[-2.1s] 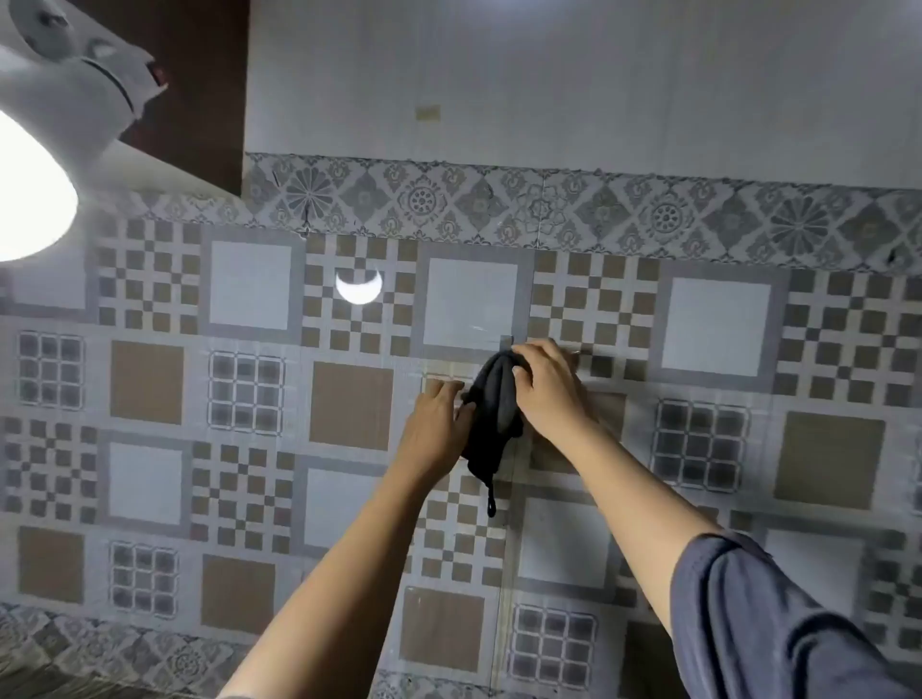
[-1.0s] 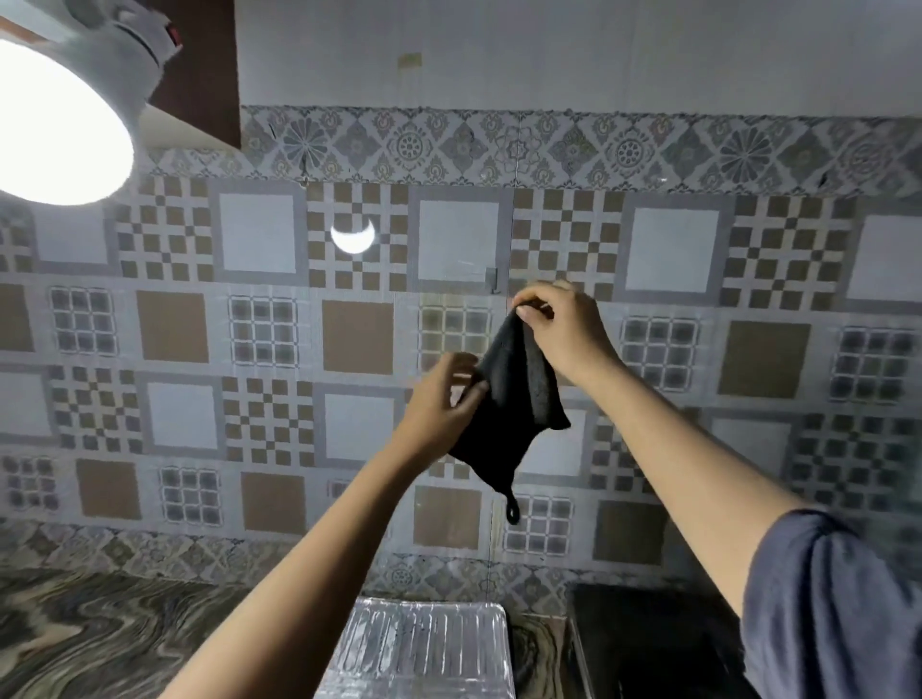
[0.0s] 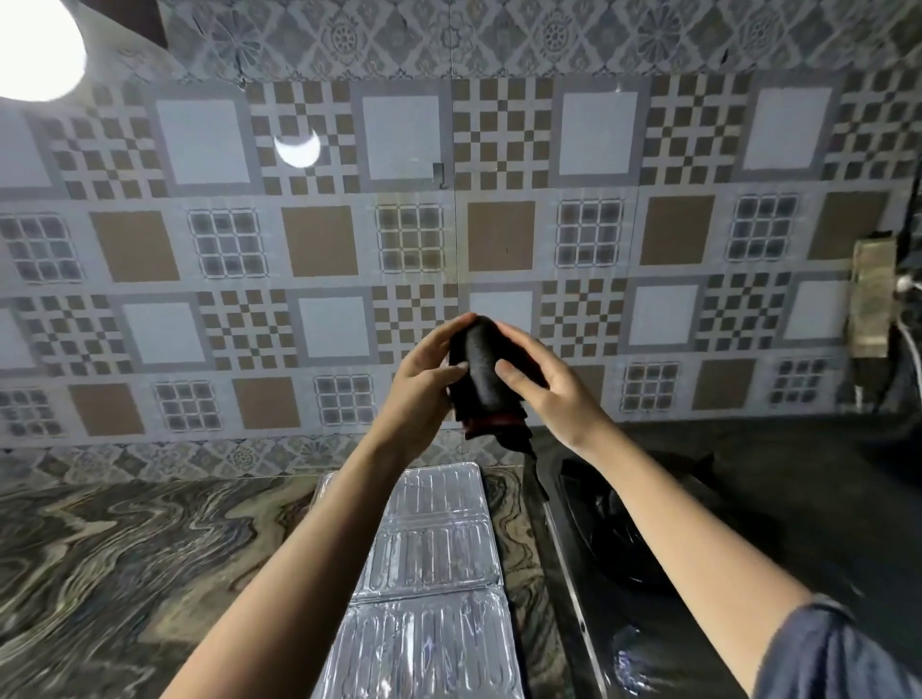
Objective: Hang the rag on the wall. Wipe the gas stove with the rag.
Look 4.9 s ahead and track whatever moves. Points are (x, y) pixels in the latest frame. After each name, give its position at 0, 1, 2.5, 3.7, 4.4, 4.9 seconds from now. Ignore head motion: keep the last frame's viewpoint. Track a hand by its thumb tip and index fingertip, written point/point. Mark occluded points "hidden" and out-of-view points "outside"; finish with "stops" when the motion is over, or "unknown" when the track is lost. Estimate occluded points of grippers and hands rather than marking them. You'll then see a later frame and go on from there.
dark gray rag with red trim: (486, 382) (533, 402) (625, 411) (556, 428) (552, 427) (549, 424)
left hand: (469, 372)/(481, 319) (534, 376)/(546, 340) (606, 397)/(592, 358) (542, 483)/(527, 476) (546, 485)/(538, 464) (549, 483)/(541, 464)
right hand: (489, 361)/(487, 323) (564, 339)/(545, 326) (637, 390)/(624, 363) (557, 437)/(555, 431) (528, 460)/(507, 436) (525, 446)/(506, 431)

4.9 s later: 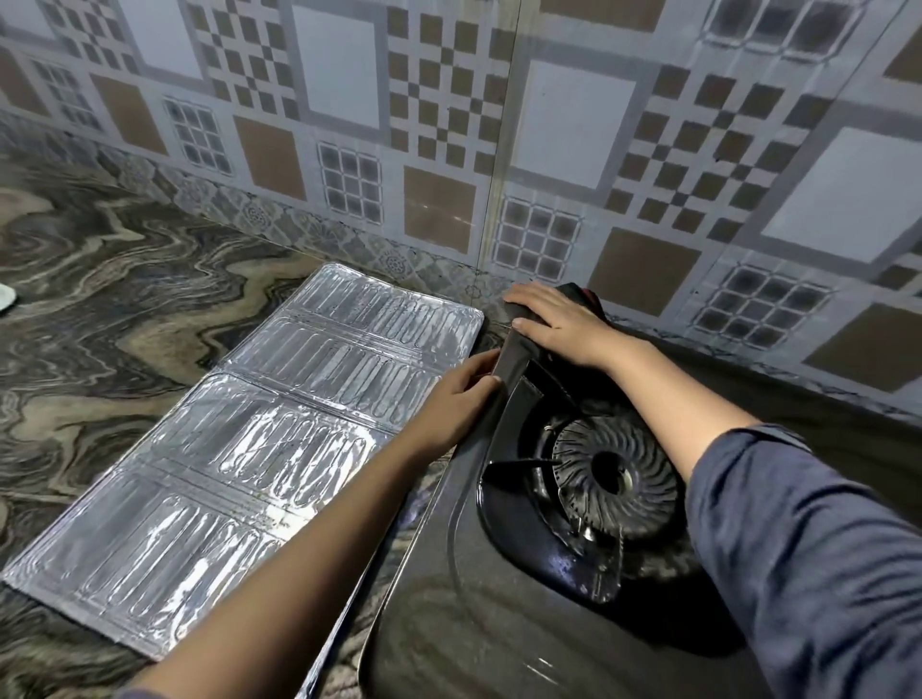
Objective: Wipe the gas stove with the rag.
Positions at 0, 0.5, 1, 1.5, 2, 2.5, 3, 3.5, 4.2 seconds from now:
dark gray rag with red trim: (562, 306) (548, 308) (601, 327) (688, 357) (829, 409) outside outside outside outside
left hand: (501, 379)/(511, 351) (511, 369)/(522, 345) (536, 342)/(531, 315) (604, 330)/(593, 313) (720, 369)/(707, 359) (824, 403)/(805, 391) outside outside outside
right hand: (513, 320)/(504, 292) (514, 313)/(509, 288) (577, 328)/(581, 302) (663, 351)/(661, 323) (793, 397)/(793, 364) (904, 434)/(899, 397) outside outside outside

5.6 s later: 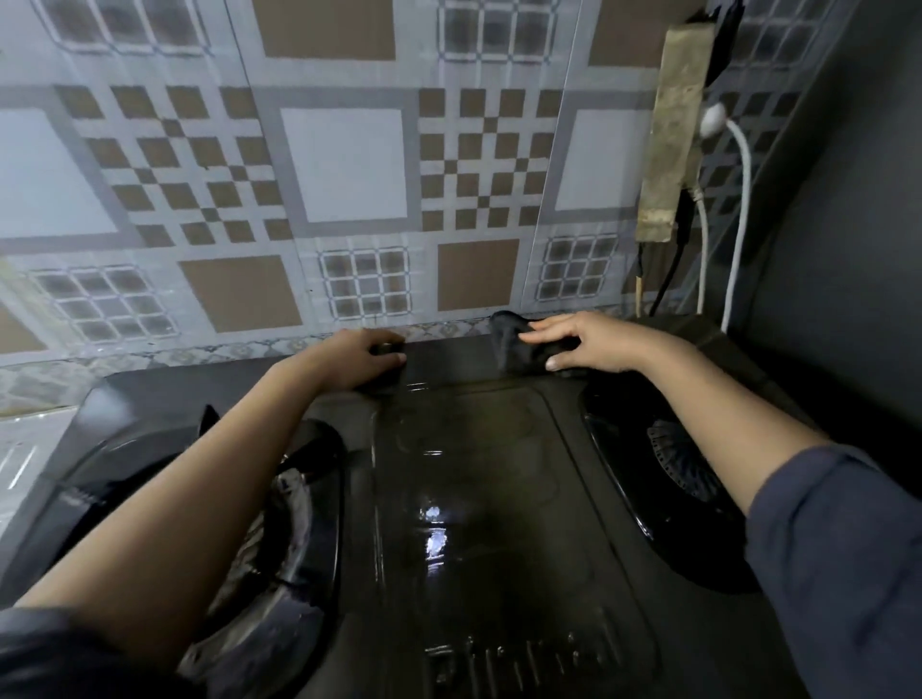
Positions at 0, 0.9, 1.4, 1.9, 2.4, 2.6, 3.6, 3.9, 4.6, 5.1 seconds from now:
dark gray rag with red trim: (520, 343) (348, 394) (511, 363) (489, 376) (402, 423) (470, 399) (458, 452) (473, 490) (543, 468) (456, 456)
left hand: (401, 356)/(401, 336) (289, 364)/(299, 353) (354, 368)/(361, 349) (342, 378)/(361, 352) (334, 387)/(350, 357) (339, 384)/(354, 364) (403, 420)/(420, 392) (410, 425)/(417, 408) (418, 461)/(434, 421) (400, 459)/(425, 420)
right hand: (541, 366)/(514, 334) (364, 424)/(345, 397) (510, 382)/(525, 364) (478, 391)/(496, 373) (407, 449)/(404, 412) (471, 427)/(477, 393) (451, 481)/(461, 441) (487, 529)/(478, 483) (531, 491)/(551, 452) (444, 481)/(458, 442)

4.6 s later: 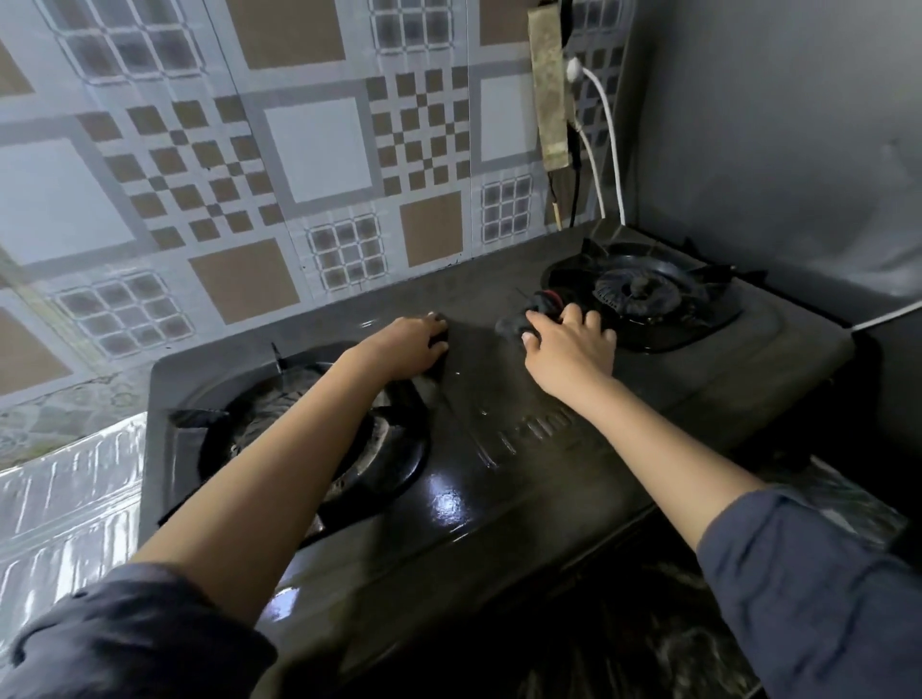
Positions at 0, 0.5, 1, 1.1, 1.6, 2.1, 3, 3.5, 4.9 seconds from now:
dark gray rag with red trim: (533, 316) (472, 325) (476, 380) (499, 373) (583, 347) (493, 383) (562, 395) (665, 367) (797, 336)
left hand: (444, 341)/(444, 319) (431, 343)/(438, 320) (429, 350)/(431, 340) (436, 349)/(434, 341) (459, 356)/(461, 335) (460, 368)/(464, 354) (479, 369)/(470, 374) (558, 350)/(544, 343) (545, 389)/(527, 360)
right hand: (530, 329)/(535, 308) (470, 341)/(468, 320) (495, 398)/(470, 377) (525, 393)/(502, 371) (582, 365)/(590, 343) (500, 406)/(492, 378) (582, 422)/(563, 391) (698, 389)/(674, 365) (801, 359)/(800, 339)

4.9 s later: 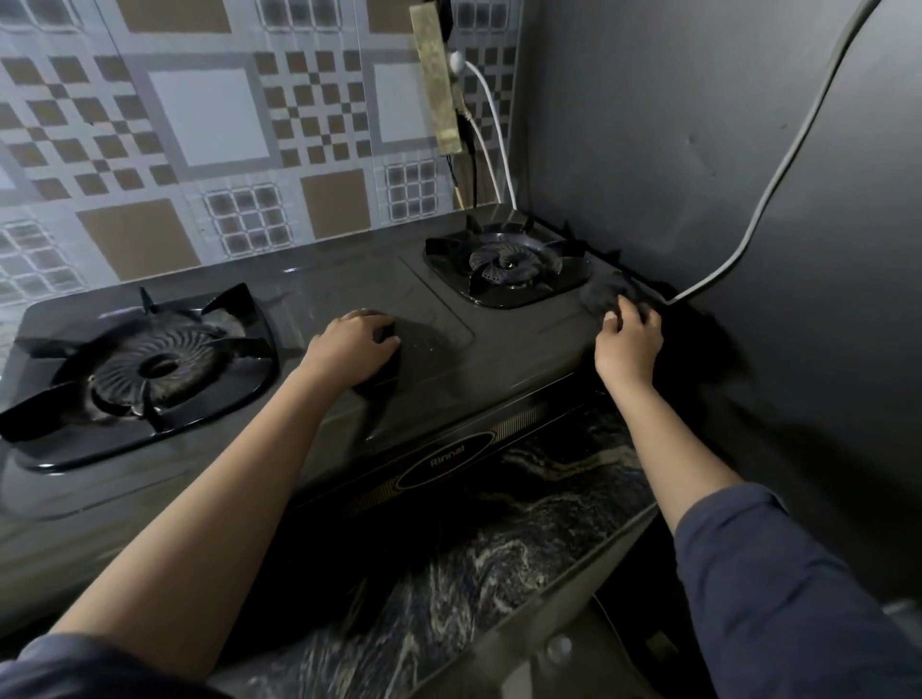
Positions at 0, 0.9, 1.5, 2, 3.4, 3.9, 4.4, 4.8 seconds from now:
dark gray rag with red trim: (612, 297) (561, 330) (513, 341) (446, 363) (195, 459) (34, 510) outside outside
left hand: (396, 336)/(389, 314) (358, 368)/(353, 345) (330, 390)/(323, 362) (309, 410)/(297, 390) (53, 625)/outside (64, 653)/outside (77, 646)/outside (87, 652)/outside
right hand: (612, 315)/(618, 301) (550, 344)/(547, 307) (468, 354)/(458, 344) (411, 393)/(407, 350) (146, 538)/(135, 459) outside outside outside

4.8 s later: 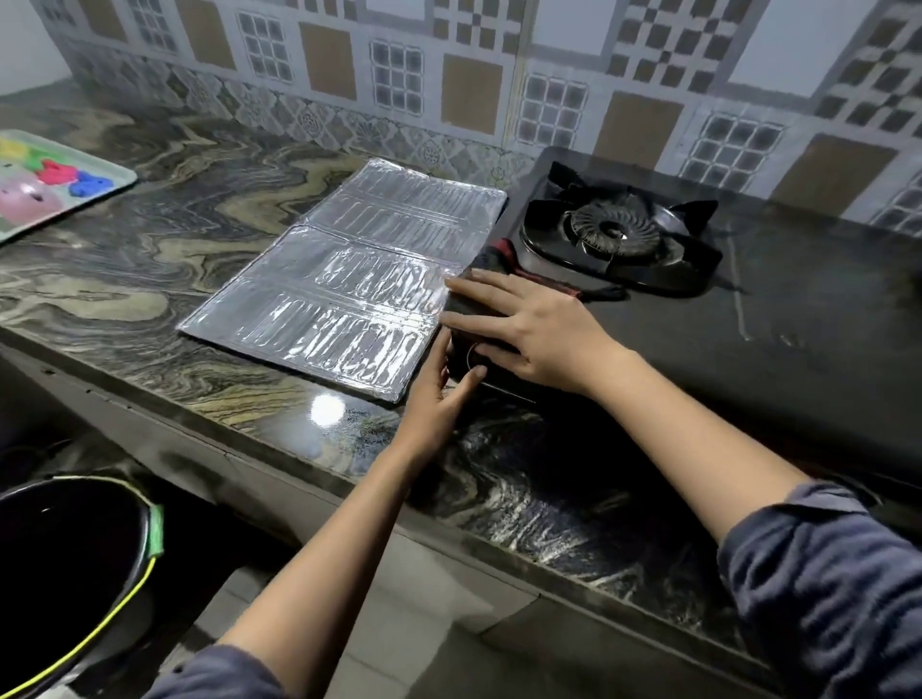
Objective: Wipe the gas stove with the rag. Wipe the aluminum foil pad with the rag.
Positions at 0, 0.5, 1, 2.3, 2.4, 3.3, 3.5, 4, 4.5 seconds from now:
dark gray rag with red trim: (493, 285) (584, 309) (708, 361) (906, 420) (884, 388) (477, 156) (436, 128) (462, 204) (462, 223)
left hand: (485, 369)/(461, 319) (483, 369)/(458, 314) (484, 367)/(456, 314) (485, 366)/(451, 320) (485, 366)/(453, 320) (344, 223)/(336, 206) (327, 191)/(321, 182) (334, 213)/(323, 195) (330, 215)/(322, 198)
right hand: (474, 342)/(445, 313) (534, 350)/(537, 293) (631, 381)/(657, 328) outside (921, 375)/outside (489, 117)/(493, 101) (446, 96)/(449, 87) (466, 189)/(473, 184) (459, 211)/(475, 204)

